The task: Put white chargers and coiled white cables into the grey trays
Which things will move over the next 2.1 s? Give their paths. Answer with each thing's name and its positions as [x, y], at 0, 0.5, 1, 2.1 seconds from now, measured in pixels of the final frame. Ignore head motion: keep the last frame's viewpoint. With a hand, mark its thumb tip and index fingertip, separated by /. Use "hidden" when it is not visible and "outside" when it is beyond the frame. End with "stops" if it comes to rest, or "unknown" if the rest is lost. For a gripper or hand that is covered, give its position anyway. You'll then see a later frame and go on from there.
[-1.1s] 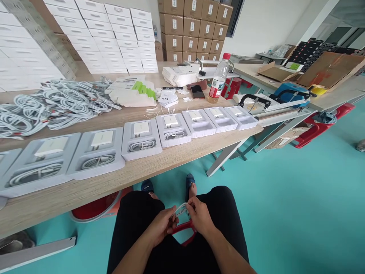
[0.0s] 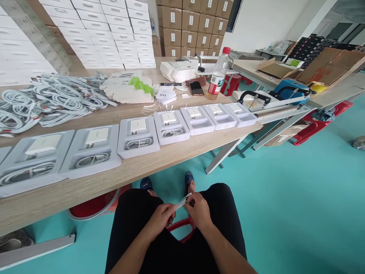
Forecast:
coiled white cable: [182, 202] [178, 208] [177, 206] [175, 207]
left hand: [178, 203]/[173, 217] [179, 208]/[178, 205] [175, 205]/[178, 205] [178, 202]/[181, 203]
right hand: [186, 203]/[186, 202] [184, 205]/[181, 205] [184, 205]/[183, 209] [180, 200]/[178, 198]

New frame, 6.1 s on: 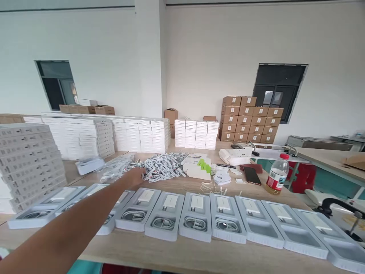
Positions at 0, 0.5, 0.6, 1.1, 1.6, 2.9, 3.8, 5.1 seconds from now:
coiled white cable: hidden [144, 155] [152, 146] outside outside outside outside outside
left hand: [149, 173]/[148, 170] [150, 151]/[148, 154] [156, 144]/[153, 148] outside outside outside outside outside

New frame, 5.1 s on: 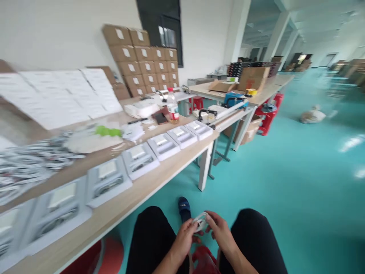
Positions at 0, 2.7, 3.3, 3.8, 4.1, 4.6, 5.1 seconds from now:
coiled white cable: [200, 222] [166, 148] stops
coiled white cable: hidden [134, 207] [197, 232] [197, 226] [197, 227] [196, 227] [198, 232]
left hand: [198, 219]/[202, 223] [116, 217]/[120, 218] [196, 221]/[194, 232] [195, 220]/[191, 232] [196, 221]/[191, 235] [196, 221]/[191, 236] [198, 224]/[191, 239]
right hand: [205, 215]/[201, 213] [202, 219]/[194, 225] [203, 217]/[205, 218] [207, 223]/[205, 227] [203, 219]/[204, 226] [200, 221]/[202, 226] [203, 228]/[203, 228]

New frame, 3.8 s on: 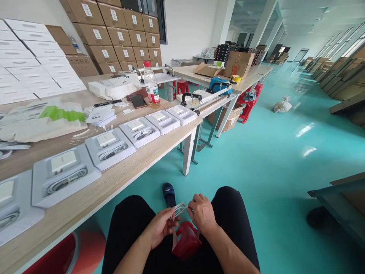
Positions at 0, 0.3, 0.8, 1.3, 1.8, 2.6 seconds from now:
left hand: [177, 206]/[173, 218] [178, 207]/[173, 220] [179, 207]/[173, 221] [180, 210]/[173, 224] [182, 218]/[180, 209] [176, 212]/[179, 219]

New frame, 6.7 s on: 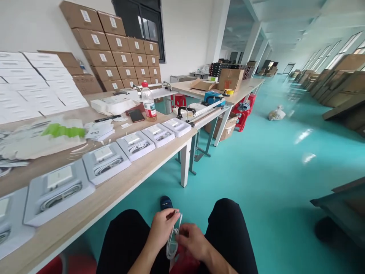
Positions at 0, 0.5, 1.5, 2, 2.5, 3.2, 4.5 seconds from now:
coiled white cable: [173, 240] [174, 223] [178, 227] [178, 225] [180, 221] [179, 231] [178, 226]
left hand: [180, 209]/[181, 208] [172, 218]/[174, 227] [177, 220]/[173, 234] [177, 218]/[173, 233] [180, 221]/[176, 235] [181, 226]/[182, 233] [179, 222]/[184, 221]
right hand: [172, 238]/[177, 238] [178, 216]/[179, 224] [181, 214]/[183, 220] [182, 212]/[184, 221] [189, 222]/[186, 212] [185, 225]/[181, 225] [182, 220]/[182, 216]

